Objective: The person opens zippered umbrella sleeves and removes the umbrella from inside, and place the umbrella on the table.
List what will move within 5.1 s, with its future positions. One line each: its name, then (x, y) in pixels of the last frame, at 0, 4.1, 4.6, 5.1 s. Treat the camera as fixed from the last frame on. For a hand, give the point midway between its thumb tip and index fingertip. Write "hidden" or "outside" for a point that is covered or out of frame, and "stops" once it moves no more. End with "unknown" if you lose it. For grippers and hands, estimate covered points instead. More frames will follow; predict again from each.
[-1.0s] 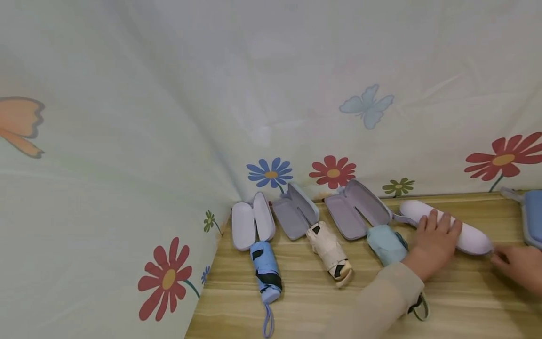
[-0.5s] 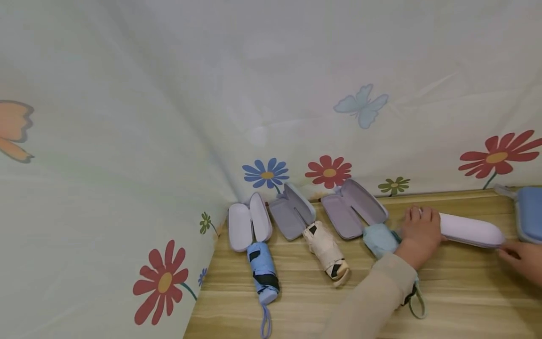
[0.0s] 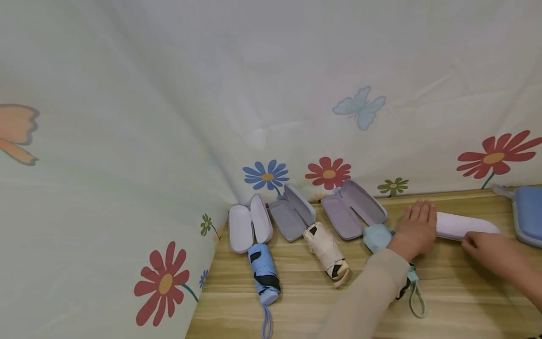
pale lavender zippered umbrella case: (452, 226) (444, 216) (439, 216) (437, 215)
left hand: (426, 219) (457, 235) (447, 229) (443, 231)

